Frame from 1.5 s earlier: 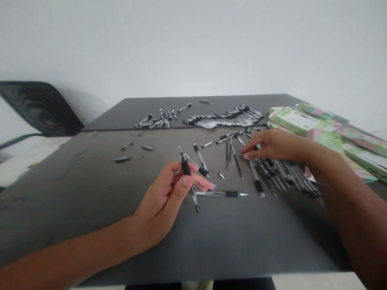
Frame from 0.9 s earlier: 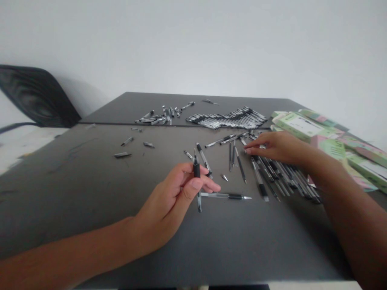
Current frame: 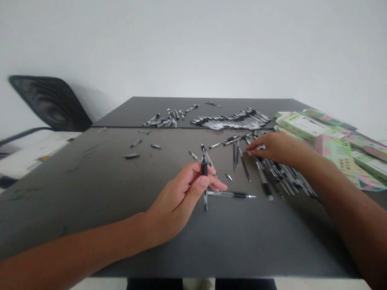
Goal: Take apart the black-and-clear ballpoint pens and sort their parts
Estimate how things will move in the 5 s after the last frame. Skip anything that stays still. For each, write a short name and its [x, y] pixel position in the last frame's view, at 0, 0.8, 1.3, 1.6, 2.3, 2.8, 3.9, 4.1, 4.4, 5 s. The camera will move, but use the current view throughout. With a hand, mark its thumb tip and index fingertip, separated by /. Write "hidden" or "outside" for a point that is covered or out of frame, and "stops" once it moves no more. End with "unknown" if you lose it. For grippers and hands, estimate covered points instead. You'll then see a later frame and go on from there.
clear pen barrel with black grip: [205, 182] [206, 185] [207, 186] [209, 186] [214, 186] [216, 187] [216, 188] [216, 188] [216, 187] [215, 181]
small silver pen tip cone: hidden hidden [230, 143] [219, 153] [226, 159] [226, 162] hidden hidden hidden hidden
left hand: [207, 176]/[213, 176] [209, 177]/[215, 179] [211, 180]/[218, 181] [214, 181]/[222, 184] [219, 189]/[226, 194] [220, 191]/[227, 194] [220, 192]/[227, 205] [218, 191]/[227, 203] [218, 191]/[228, 192] [217, 187]/[222, 187]
right hand: [251, 151]/[247, 150] [254, 152]/[249, 151] [238, 145]/[228, 146] [222, 149]/[213, 149] [227, 150]/[220, 161] [226, 154]/[216, 161] [216, 181]/[225, 178] [214, 182]/[228, 178] [208, 182]/[227, 178] [205, 187]/[203, 157]

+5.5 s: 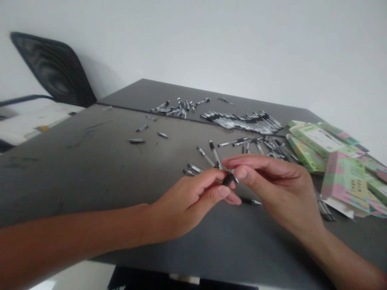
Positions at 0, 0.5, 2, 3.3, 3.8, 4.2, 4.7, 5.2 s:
clear pen barrel with black grip: [226, 183] [225, 186] [224, 179] [222, 174] stops
left hand: [230, 188]/[235, 195] [230, 191]/[239, 194] [228, 184]/[241, 185] [226, 177]/[232, 183] [228, 179]/[230, 185] [229, 182]/[231, 183] [227, 180]/[231, 189] [226, 181]/[231, 182]
right hand: [229, 168]/[227, 165] [226, 183]/[235, 174] [237, 164]/[236, 163] [243, 153]/[238, 145] [230, 168]/[226, 160] [247, 152]/[244, 148] [228, 170]/[225, 163] [232, 167]/[229, 158]

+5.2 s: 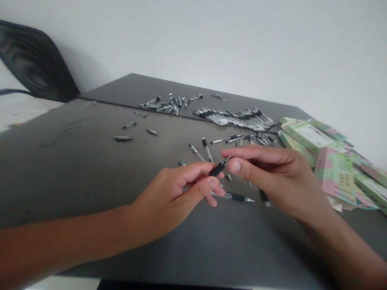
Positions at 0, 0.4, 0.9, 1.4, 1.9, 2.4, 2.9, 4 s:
clear pen barrel with black grip: [213, 173] [214, 172] [214, 172] [215, 177] [213, 173] [213, 170] [208, 182] [204, 160]
left hand: [218, 179]/[224, 180] [217, 176]/[223, 181] [219, 177]/[223, 178] [219, 181]/[223, 183] [218, 177]/[222, 180] [219, 173]/[223, 175] [224, 171]/[228, 182] [211, 155]/[219, 168]
right hand: [224, 163]/[221, 153] [220, 164]/[222, 154] [222, 165]/[222, 158] [245, 144]/[240, 142] [221, 166]/[219, 162] [225, 160]/[224, 159] [231, 157]/[227, 159] [232, 157]/[214, 153]

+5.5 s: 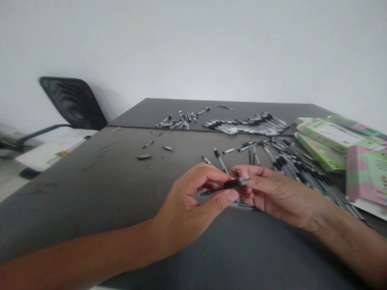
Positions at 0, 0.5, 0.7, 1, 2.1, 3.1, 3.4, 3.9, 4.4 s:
clear pen barrel with black grip: [224, 187] [220, 170] [221, 171] [220, 169] [210, 160] [171, 154] [176, 149] [187, 152] [194, 149]
small silver pen tip cone: [238, 172] [237, 172] [235, 174] [233, 174] [245, 150] hidden hidden hidden hidden
thin black ink refill: hidden hidden hidden hidden hidden hidden [205, 151] [226, 176] [226, 176]
left hand: [235, 192]/[232, 189] [223, 173]/[230, 171] [223, 174]/[229, 169] [222, 171]/[230, 168] [216, 161]/[218, 157] [181, 144]/[186, 150] [187, 143]/[193, 144] [190, 151]/[195, 151] [193, 149]/[198, 148]
right hand: [239, 175]/[235, 174] [240, 173]/[227, 162] [238, 174]/[226, 165] [238, 175]/[226, 165] [250, 149]/[241, 141] [249, 149]/[246, 143] [245, 156]/[237, 150] [242, 171]/[237, 166] [233, 174]/[227, 166]

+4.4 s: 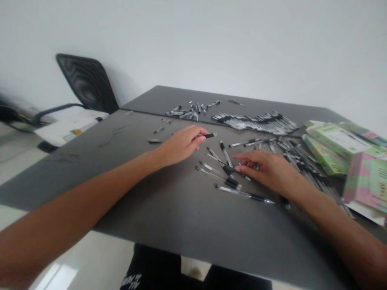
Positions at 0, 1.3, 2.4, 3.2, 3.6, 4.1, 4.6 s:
clear pen barrel with black grip: [204, 137] [128, 117] stops
small silver pen tip cone: hidden [241, 162] [247, 158] [247, 164] [252, 156] hidden hidden
clear pen barrel with black grip: [227, 156] [227, 156] [227, 156] [227, 156] [227, 156] [226, 159] [233, 141]
left hand: [202, 138]/[207, 138] [133, 117]/[130, 112] [138, 105]/[130, 103] [213, 152]/[215, 151] [233, 143]/[216, 146] [227, 150]/[217, 152] [235, 125]/[224, 133]
right hand: [237, 165]/[231, 158] [238, 165]/[233, 164] [245, 162]/[246, 160] [247, 168]/[245, 164] [252, 158]/[249, 156] [252, 154]/[248, 152] [251, 155]/[248, 153]

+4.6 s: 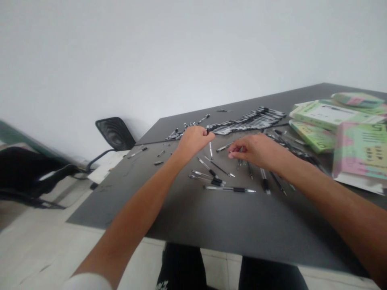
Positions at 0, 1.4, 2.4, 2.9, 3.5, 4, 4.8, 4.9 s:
thin black ink refill: [220, 167] [220, 165] [220, 156] [211, 158] [204, 145] [227, 127] [221, 136] [221, 136]
clear pen barrel with black grip: [210, 147] [188, 150] [179, 149] [190, 158] [176, 152] [194, 165] [196, 169] [197, 168]
left hand: [211, 134]/[206, 142] [190, 153]/[193, 161] [195, 151]/[186, 155] [201, 158]/[188, 166] [198, 148]/[182, 161] [201, 163]/[200, 182] [197, 168]/[195, 184] [198, 168]/[196, 183]
right hand: [231, 154]/[229, 153] [224, 167]/[224, 167] [223, 157]/[225, 159] [216, 158]/[217, 157] [206, 152]/[208, 144] [225, 124]/[219, 131] [219, 134]/[216, 141] [217, 135]/[216, 143]

